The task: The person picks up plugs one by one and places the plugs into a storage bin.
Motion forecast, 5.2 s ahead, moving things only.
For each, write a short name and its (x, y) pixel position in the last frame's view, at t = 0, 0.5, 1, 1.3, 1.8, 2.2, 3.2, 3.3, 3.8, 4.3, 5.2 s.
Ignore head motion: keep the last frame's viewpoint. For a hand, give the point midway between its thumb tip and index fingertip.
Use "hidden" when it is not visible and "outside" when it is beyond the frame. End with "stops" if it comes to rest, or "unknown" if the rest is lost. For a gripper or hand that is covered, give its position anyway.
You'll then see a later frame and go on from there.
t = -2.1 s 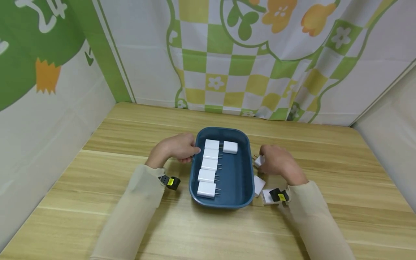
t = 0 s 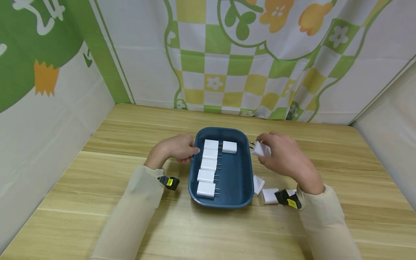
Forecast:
white plug adapter: (261, 149) (252, 152) (250, 153) (248, 153) (239, 148) (232, 148) (226, 153) (226, 153) (227, 156) stops
right hand: (252, 148) (245, 151) (242, 152) (240, 152) (232, 147) (226, 146) (222, 151) stops

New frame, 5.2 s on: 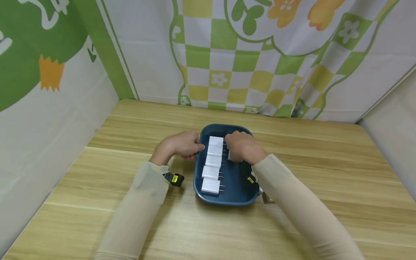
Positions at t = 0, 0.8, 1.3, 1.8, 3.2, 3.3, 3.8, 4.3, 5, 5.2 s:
right hand: (224, 150) (224, 150) (225, 148) (225, 147) (226, 150) (229, 150) (237, 152) (251, 157) (255, 164) (254, 168)

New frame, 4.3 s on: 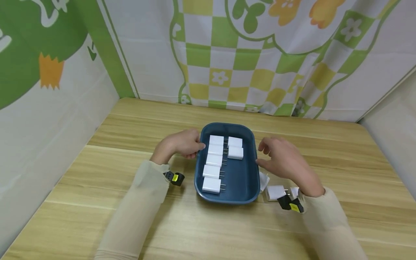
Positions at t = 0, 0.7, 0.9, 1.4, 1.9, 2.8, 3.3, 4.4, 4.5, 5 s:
white plug adapter: (263, 181) (263, 181) (263, 181) (263, 179) (268, 172) (268, 168) (267, 171) (274, 167) (275, 165) (279, 161)
right hand: (252, 156) (256, 163) (255, 167) (251, 179) (261, 171) (259, 169) (260, 172) (265, 167) (266, 166) (266, 162)

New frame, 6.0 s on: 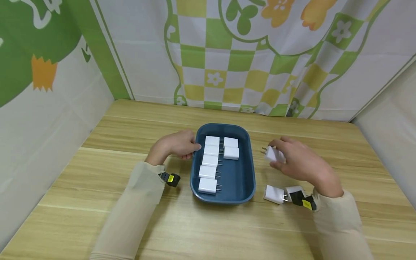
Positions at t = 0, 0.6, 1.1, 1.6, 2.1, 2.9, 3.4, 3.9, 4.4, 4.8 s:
white plug adapter: (274, 155) (266, 151) (252, 151) (237, 157) (233, 158) (228, 157) (228, 160) (228, 161) stops
right hand: (262, 154) (255, 152) (242, 152) (228, 158) (224, 158) (221, 156) (223, 159) stops

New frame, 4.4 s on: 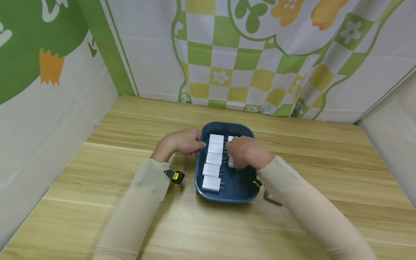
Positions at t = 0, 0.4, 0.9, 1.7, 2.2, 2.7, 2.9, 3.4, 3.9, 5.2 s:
white plug adapter: (299, 195) (299, 195) (299, 195) (299, 195) (299, 195) (299, 195) (299, 195) (299, 195) (299, 192) (300, 182)
right hand: (228, 159) (227, 160) (228, 159) (227, 156) (224, 156) (231, 159) (240, 161) (262, 169) (283, 188) (285, 178)

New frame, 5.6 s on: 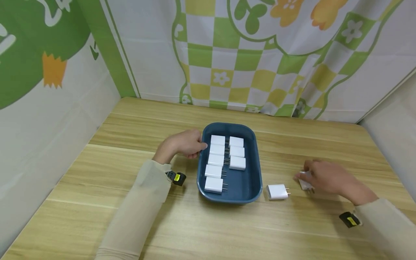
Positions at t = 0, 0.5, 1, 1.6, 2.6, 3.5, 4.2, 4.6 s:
white plug adapter: (306, 181) (307, 182) (302, 181) (302, 182) (285, 164) (257, 163) (244, 167) (239, 169)
right hand: (292, 173) (299, 179) (292, 183) (290, 183) (274, 165) (248, 164) (237, 167) (232, 169)

